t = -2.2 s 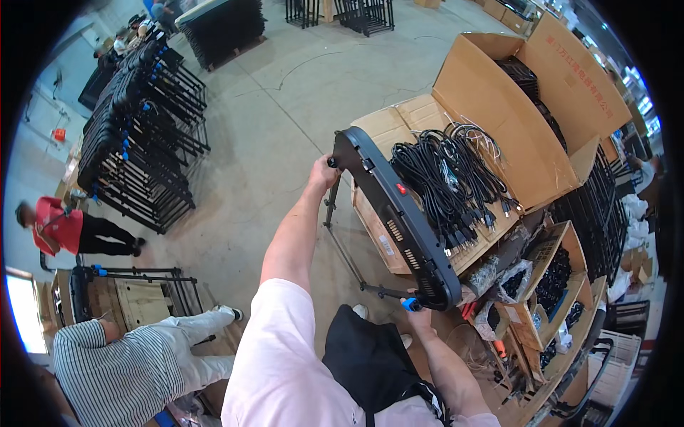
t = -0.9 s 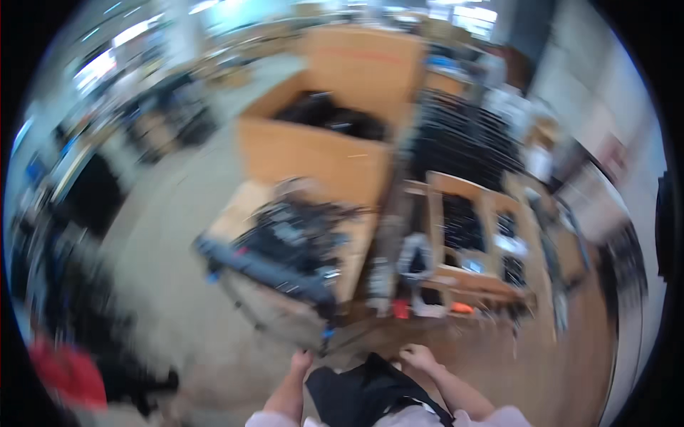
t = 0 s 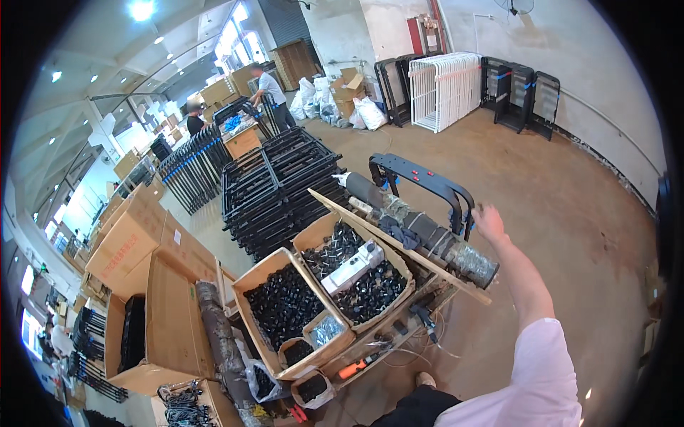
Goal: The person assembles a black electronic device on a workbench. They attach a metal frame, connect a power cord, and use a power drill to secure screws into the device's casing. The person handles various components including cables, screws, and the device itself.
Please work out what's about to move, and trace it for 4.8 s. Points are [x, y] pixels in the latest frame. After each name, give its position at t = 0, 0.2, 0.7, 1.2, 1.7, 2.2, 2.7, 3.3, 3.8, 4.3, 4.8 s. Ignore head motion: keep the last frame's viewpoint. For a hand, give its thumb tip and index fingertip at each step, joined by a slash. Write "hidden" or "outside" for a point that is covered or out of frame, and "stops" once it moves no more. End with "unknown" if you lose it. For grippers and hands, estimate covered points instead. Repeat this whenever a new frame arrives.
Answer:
black metal frame with blue clips: [427, 174] [425, 179] [469, 177] [515, 258] [516, 271] [388, 234] [251, 235] [293, 270] [306, 269] [315, 255] [315, 255]
black pneumatic drill with air hose: [424, 317] [424, 317] [424, 317] [424, 317] [424, 317] [424, 317] [424, 317] [424, 317] [420, 313] [454, 316] [489, 238]
left hand: outside outside [351, 386]/[349, 386] [521, 273]/[521, 282] [523, 302]/[514, 305] [364, 332]/[364, 331] [245, 398]/[251, 400] [243, 407]/[236, 407] [235, 410]/[227, 412] [309, 328]/[310, 324] [484, 228]/[488, 229]
right hand: [475, 212]/[482, 206] [460, 197]/[465, 195] [497, 202]/[501, 206] [537, 298]/[530, 304] [536, 278]/[529, 283] [549, 245]/[539, 248] [453, 274]/[449, 276] [418, 332]/[418, 330] [418, 320]/[428, 312] [455, 324]/[459, 318] [490, 254]/[500, 261]

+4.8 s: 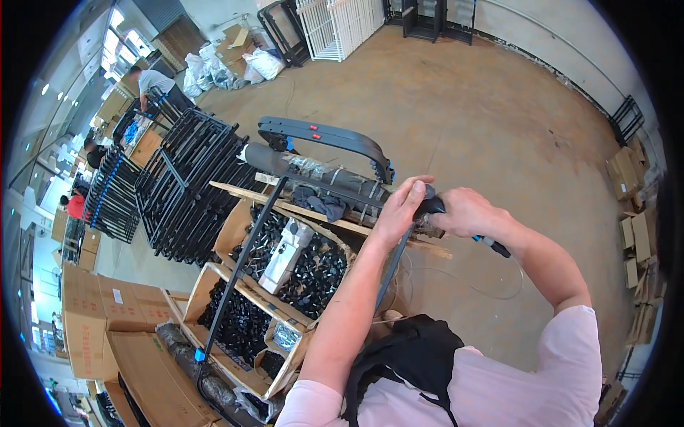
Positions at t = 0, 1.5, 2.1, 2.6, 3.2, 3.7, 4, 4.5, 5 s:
black pneumatic drill with air hose: [431, 205] [426, 198] [292, 161] [264, 152] [263, 157] [264, 156] [261, 151] [208, 243] [197, 273]
left hand: [420, 189]/[425, 185] [430, 187]/[432, 188] [290, 145]/[298, 147] [257, 140]/[264, 141] [256, 147]/[264, 147] [256, 147]/[265, 148] [253, 140]/[261, 141] [200, 230]/[208, 229] [188, 260]/[197, 259]
right hand: [436, 221]/[451, 223] [438, 224]/[443, 221] [301, 175]/[312, 176] [272, 162]/[280, 161] [272, 166]/[283, 168] [274, 170]/[281, 170] [270, 164]/[276, 165] [220, 249]/[232, 248] [207, 281]/[218, 277]

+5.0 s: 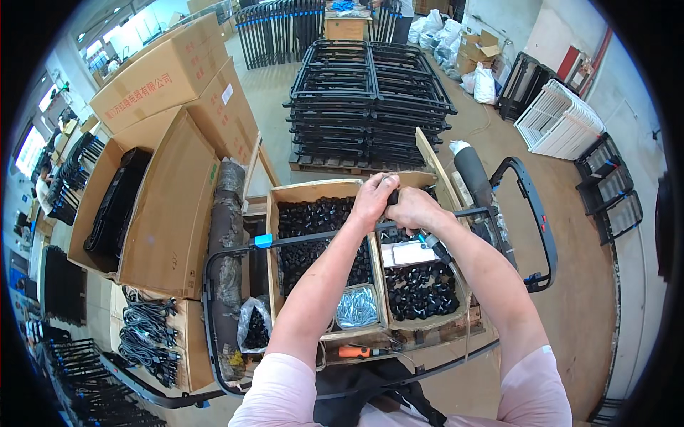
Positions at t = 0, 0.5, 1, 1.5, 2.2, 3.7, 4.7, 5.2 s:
black pneumatic drill with air hose: [393, 199] [390, 204] [388, 206] [388, 201] [432, 386] [432, 391] [282, 310] [278, 298]
left hand: [394, 177]/[398, 185] [392, 185]/[396, 191] [391, 185]/[397, 191] [393, 178]/[398, 186] [443, 382]/[442, 376] [444, 394]/[443, 385] [275, 285]/[279, 293] [272, 273]/[273, 283]
right hand: [393, 214]/[402, 223] [389, 220]/[401, 230] [389, 224]/[393, 227] [389, 221]/[391, 221] [427, 401]/[445, 399] [428, 406]/[436, 395] [291, 328]/[285, 296] [284, 312]/[282, 284]

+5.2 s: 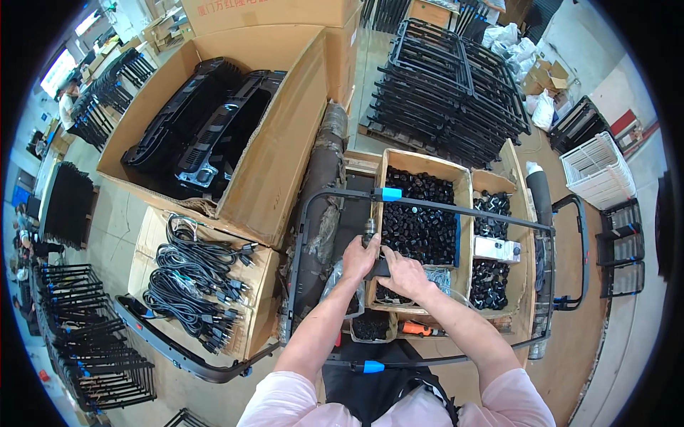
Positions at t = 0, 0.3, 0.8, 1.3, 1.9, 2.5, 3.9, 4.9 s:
black pneumatic drill with air hose: [376, 263] [377, 262] [377, 258] [379, 253] [376, 254] [386, 259] [391, 253] [390, 254]
left hand: [378, 235]/[368, 245] [378, 235]/[367, 244] [378, 238]/[363, 246] [378, 233]/[360, 239] [377, 237]/[358, 241] [389, 247]/[366, 245] [393, 239]/[372, 236] [395, 238]/[373, 235]
right hand: [380, 279]/[387, 249] [381, 278]/[387, 249] [379, 276]/[389, 241] [379, 270]/[386, 241] [377, 274]/[382, 253] [385, 281]/[395, 254] [393, 274]/[405, 240] [392, 274]/[396, 251]

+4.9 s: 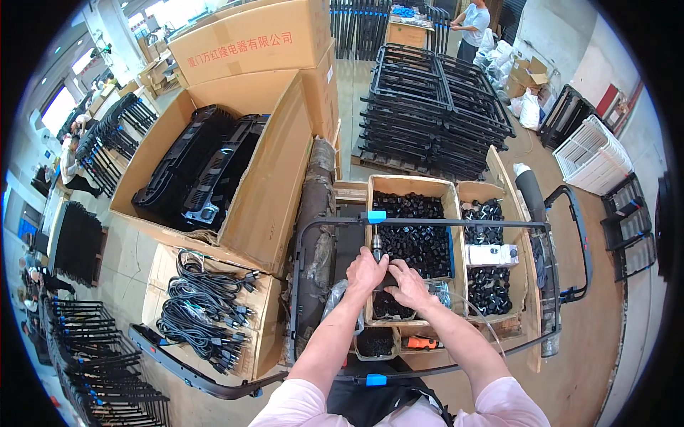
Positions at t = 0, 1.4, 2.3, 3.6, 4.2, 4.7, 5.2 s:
black pneumatic drill with air hose: [384, 272] [377, 408] [359, 407] [354, 405] [364, 406] [366, 406] [368, 402]
left hand: [387, 257]/[366, 257] [382, 407]/[376, 404] [360, 397]/[356, 400] [355, 393]/[350, 393] [366, 395]/[362, 397] [368, 393]/[364, 397] [369, 388]/[362, 392]
right hand: [388, 291]/[389, 269] outside/[389, 407] [364, 424]/[371, 400] [361, 423]/[364, 409] [371, 424]/[378, 405] [373, 424]/[381, 402] [374, 420]/[385, 394]

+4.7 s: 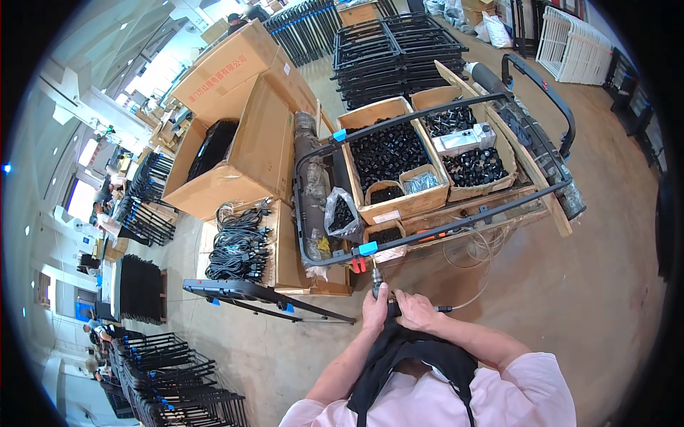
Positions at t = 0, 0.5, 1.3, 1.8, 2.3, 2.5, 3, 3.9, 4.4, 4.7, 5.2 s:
black pneumatic drill with air hose: [386, 300] [387, 296] [386, 295] [390, 301] [448, 294] [484, 267] [501, 221] [513, 199] [520, 183] stops
small black caster wheel: hidden hidden hidden hidden hidden hidden [449, 169] [459, 133] [490, 92] [492, 94] [497, 95]
small black caster wheel: hidden hidden hidden hidden hidden hidden hidden [451, 180] [509, 173] [533, 185] [543, 185]
left hand: [384, 285]/[385, 294] [384, 280]/[382, 290] [385, 279]/[385, 288] [388, 289]/[388, 296] [421, 287]/[419, 287] [440, 248]/[442, 247] [453, 181]/[452, 177] [460, 130]/[461, 130] [492, 92]/[487, 88] [494, 94]/[492, 92] [496, 97]/[499, 93]
right hand: [398, 321]/[399, 292] [398, 315]/[399, 282] [401, 313]/[394, 292] [403, 319]/[396, 299] [447, 306]/[456, 291] [480, 278]/[491, 265] [505, 224]/[514, 213] [455, 188]/[453, 184] [505, 168]/[502, 170] [530, 181]/[528, 188] [540, 186]/[540, 182]

